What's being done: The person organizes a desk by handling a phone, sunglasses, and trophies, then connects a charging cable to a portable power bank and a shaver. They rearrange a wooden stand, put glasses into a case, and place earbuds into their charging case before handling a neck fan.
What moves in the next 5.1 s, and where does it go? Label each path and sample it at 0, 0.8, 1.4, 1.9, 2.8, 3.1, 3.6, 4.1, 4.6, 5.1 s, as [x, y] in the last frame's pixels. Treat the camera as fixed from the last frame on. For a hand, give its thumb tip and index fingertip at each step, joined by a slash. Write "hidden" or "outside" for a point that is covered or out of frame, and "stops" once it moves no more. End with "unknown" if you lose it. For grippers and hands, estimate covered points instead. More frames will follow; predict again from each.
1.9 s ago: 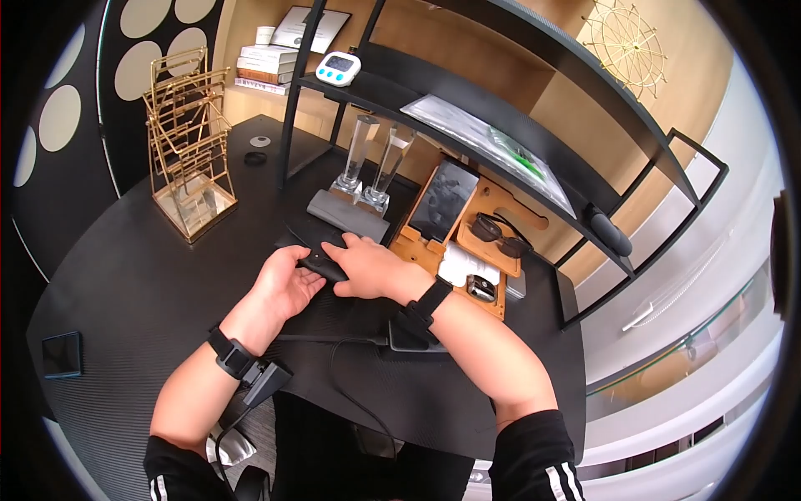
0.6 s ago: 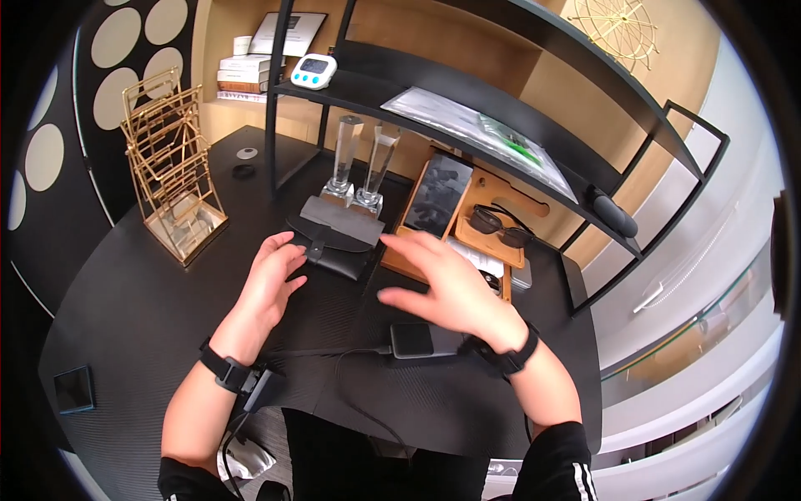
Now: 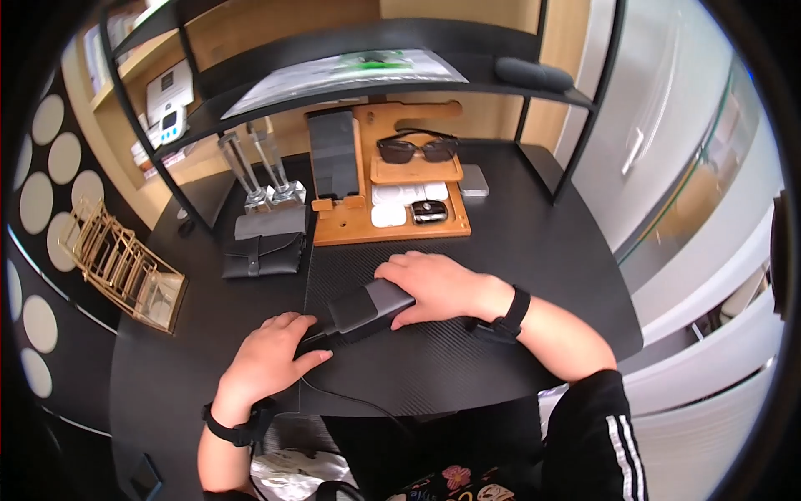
gray power bank with display: [373, 304] [511, 278] [559, 218] [574, 216] [567, 222] [577, 218] [504, 227] [493, 240] [487, 238] [479, 234]
short flat black charging cable: [309, 338] [441, 309] [519, 258] [517, 296] [537, 307] [570, 297] [494, 306] [487, 321] [495, 312] [457, 357]
thin black cable with yellow tag: [338, 396] [381, 355] [457, 332] [498, 254] [466, 379] [484, 375] [467, 378] [471, 385] [477, 386] [489, 382]
left hand: [324, 355]/[311, 321] [384, 340]/[389, 336] [483, 315]/[493, 311] [462, 279]/[467, 260] [439, 359]/[451, 313] [463, 325]/[475, 273] [491, 246]/[481, 226] [490, 268]/[481, 230] [487, 253]/[485, 233] [445, 233]/[486, 230]
right hand: [400, 320]/[384, 281] [536, 291]/[520, 254] [563, 227]/[554, 204] [535, 240]/[537, 242] [558, 228]/[577, 208] [585, 214]/[566, 218] [504, 260]/[518, 209] [493, 279]/[505, 216] [498, 283]/[512, 210] [497, 302]/[510, 210]

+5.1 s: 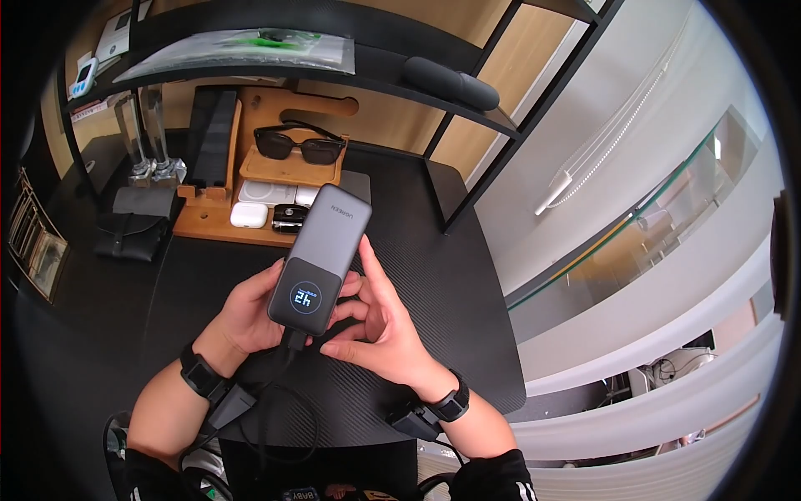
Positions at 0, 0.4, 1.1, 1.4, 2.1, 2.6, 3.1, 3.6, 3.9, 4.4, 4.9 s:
gray power bank with display: [320, 259] [311, 268] [338, 349] [368, 284] [422, 254] [433, 233] [435, 220] [434, 220] [428, 212] [385, 163] [427, 216]
short flat black charging cable: [267, 401] [222, 395] [227, 369] [233, 247] [388, 163] [393, 173] [394, 158] [394, 160] [391, 158] [417, 164] [441, 170]
thin black cable with yellow tag: [310, 432] [305, 434] [253, 451] [282, 347] [320, 242] [312, 278] [321, 272] [322, 298] [322, 295] [308, 303] [303, 288]
left hand: [281, 251]/[335, 254] [272, 249]/[330, 264] [312, 304]/[316, 340] [234, 209]/[310, 246] [299, 300]/[323, 272] [308, 303]/[320, 291] [306, 296]/[312, 285] [308, 318]/[316, 307] [301, 317]/[308, 309] [288, 317]/[290, 316] [281, 304]/[282, 304]
right hand: [324, 346]/[363, 237] [330, 342]/[374, 241] [350, 377]/[329, 304] [355, 326]/[372, 264] [406, 276]/[428, 239] [417, 251]/[446, 227] [418, 227]/[444, 219] [418, 231]/[442, 205] [417, 225]/[432, 193] [379, 180]/[393, 160] [426, 150]/[410, 169]

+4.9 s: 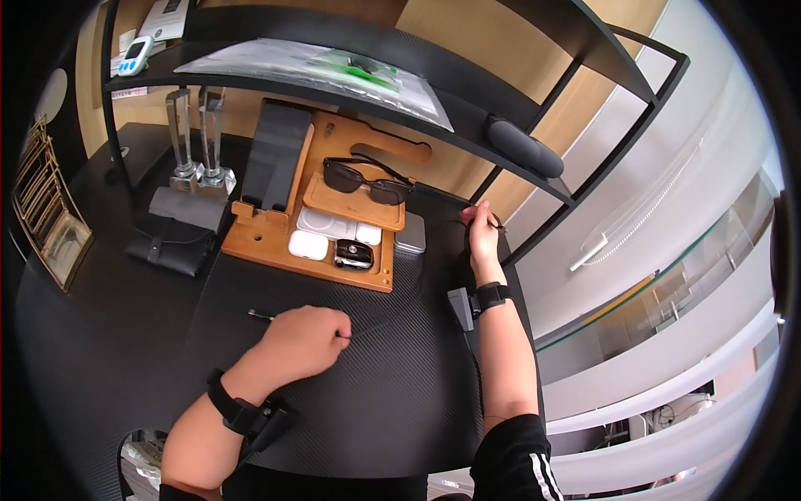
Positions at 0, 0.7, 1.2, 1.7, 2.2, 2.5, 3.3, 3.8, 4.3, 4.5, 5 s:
short flat black charging cable: [493, 222] [501, 239] [478, 232] [459, 236] [460, 224] [467, 228] [466, 227] [470, 227] stops
thin black cable with yellow tag: [373, 331] [374, 262] [432, 361] [410, 338] stops
white earbuds charging case: [308, 245] [308, 245] [308, 245] [308, 245] [308, 245] [308, 245] [318, 245] [313, 246] [309, 252] [307, 256] [342, 233]
left hand: [345, 343]/[344, 342] [360, 290]/[361, 294] [427, 380]/[427, 369] [405, 348]/[399, 333] [330, 248]/[327, 245] [328, 259]/[327, 255] [334, 256]/[343, 238] [329, 267]/[336, 242] [324, 273]/[339, 242] [323, 276]/[336, 245] [375, 249]/[374, 224]
right hand: [482, 201]/[463, 216] [497, 210]/[468, 221] [453, 218]/[470, 242] [436, 227]/[441, 242] [447, 225]/[432, 229] [448, 220]/[433, 250] [448, 221]/[433, 255] [450, 221]/[434, 255] [448, 221]/[432, 254] [441, 227]/[426, 254] [447, 223]/[430, 259]

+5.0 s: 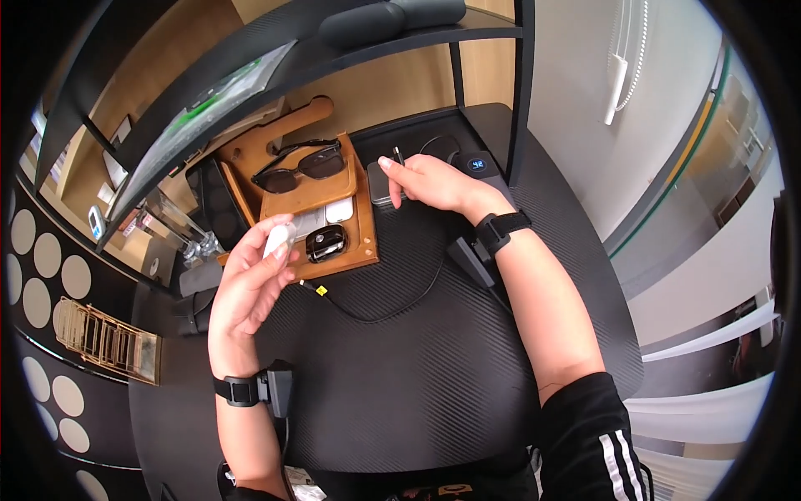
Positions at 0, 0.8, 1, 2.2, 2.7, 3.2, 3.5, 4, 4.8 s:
short flat black charging cable: [428, 142] [436, 138] [431, 139] [431, 141] [425, 142] [423, 191] [428, 211] [450, 213] [430, 194]
white earbuds charging case: [279, 239] [373, 181] [369, 183] [370, 191] [367, 193] [377, 190] [385, 208] [404, 246] [397, 236]
left hand: [283, 248]/[289, 217] [369, 177]/[371, 153] [358, 177]/[368, 156] [357, 179]/[366, 159] [366, 181]/[364, 161] [380, 180]/[373, 160] [396, 203]/[398, 181] [403, 236]/[408, 222] [396, 245]/[389, 217]
right hand: [381, 159]/[401, 204] [397, 134]/[416, 182] [387, 144]/[401, 177] [390, 175]/[422, 184] [380, 180]/[418, 194] [383, 159]/[390, 192] [379, 174]/[394, 194] [425, 98]/[407, 152] [393, 182]/[398, 183]

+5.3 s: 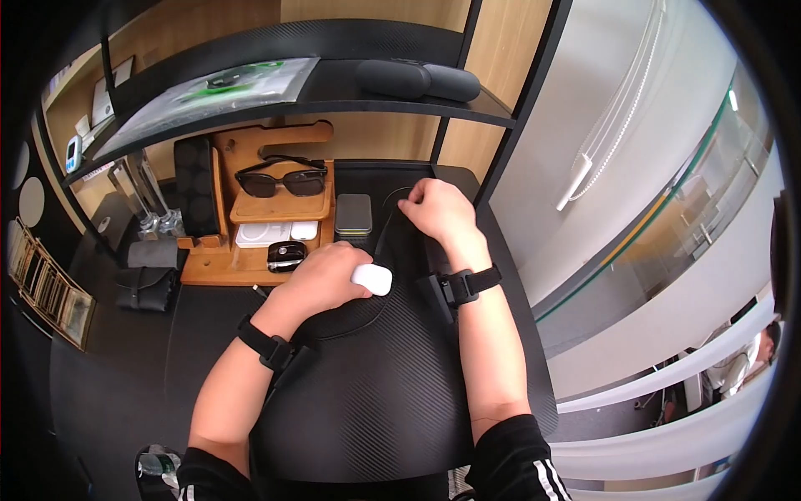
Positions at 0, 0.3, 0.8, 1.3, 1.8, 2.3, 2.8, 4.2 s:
gray power bank with display: [434, 250] [439, 249] [431, 242] [429, 240] [437, 241] [438, 238] [432, 245] [433, 233]
short flat black charging cable: [386, 223] [388, 219] [382, 221] [402, 231] [404, 241] stops
thin black cable with yellow tag: [360, 328] [360, 328] [360, 328] [360, 328] [360, 328] [360, 328] [338, 319] [297, 233]
white earbuds charging case: [372, 279] [375, 281] [376, 273] [401, 279] [419, 301] [420, 294] stops
left hand: [365, 295]/[368, 265] [367, 295]/[367, 268] [372, 289]/[367, 263] [399, 290]/[394, 267] [401, 314]/[402, 292] [360, 307]/[352, 279] [300, 340]/[295, 319] [270, 254]/[274, 229]
right hand: [405, 203]/[414, 203] [419, 255]/[433, 217] [425, 230]/[430, 213] [418, 231]/[429, 212] [416, 216]/[430, 201] [426, 205]/[428, 195] [405, 213]/[409, 190] [300, 268]/[310, 278]

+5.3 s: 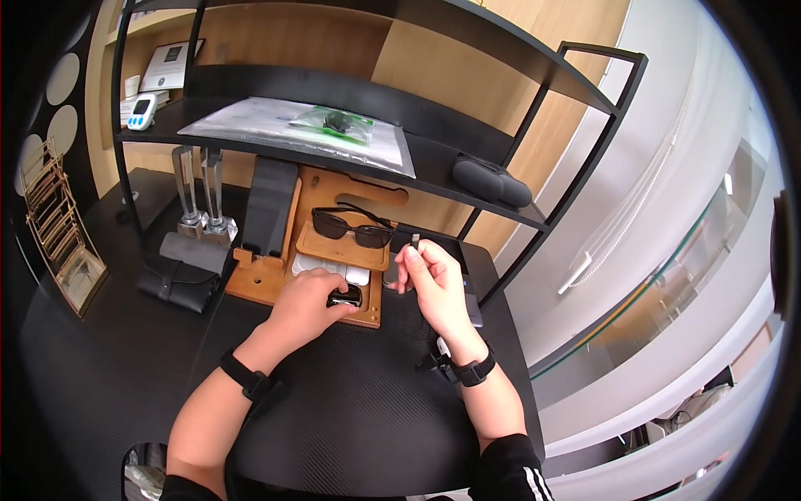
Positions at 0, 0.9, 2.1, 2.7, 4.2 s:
thin black cable with yellow tag: [405, 283] [423, 305] [544, 296] [545, 284] [395, 290]
dark gray neck fan: [491, 182] [491, 182] [501, 186] [502, 180] [323, 288]
left hand: [351, 310]/[341, 292] [337, 322]/[341, 284] [511, 204]/[494, 170] [509, 206]/[504, 175] [210, 258]/[290, 275]
right hand: [407, 250]/[396, 263] [417, 256]/[408, 249] [600, 232]/[578, 232] [589, 230]/[570, 239] [388, 300]/[375, 286]

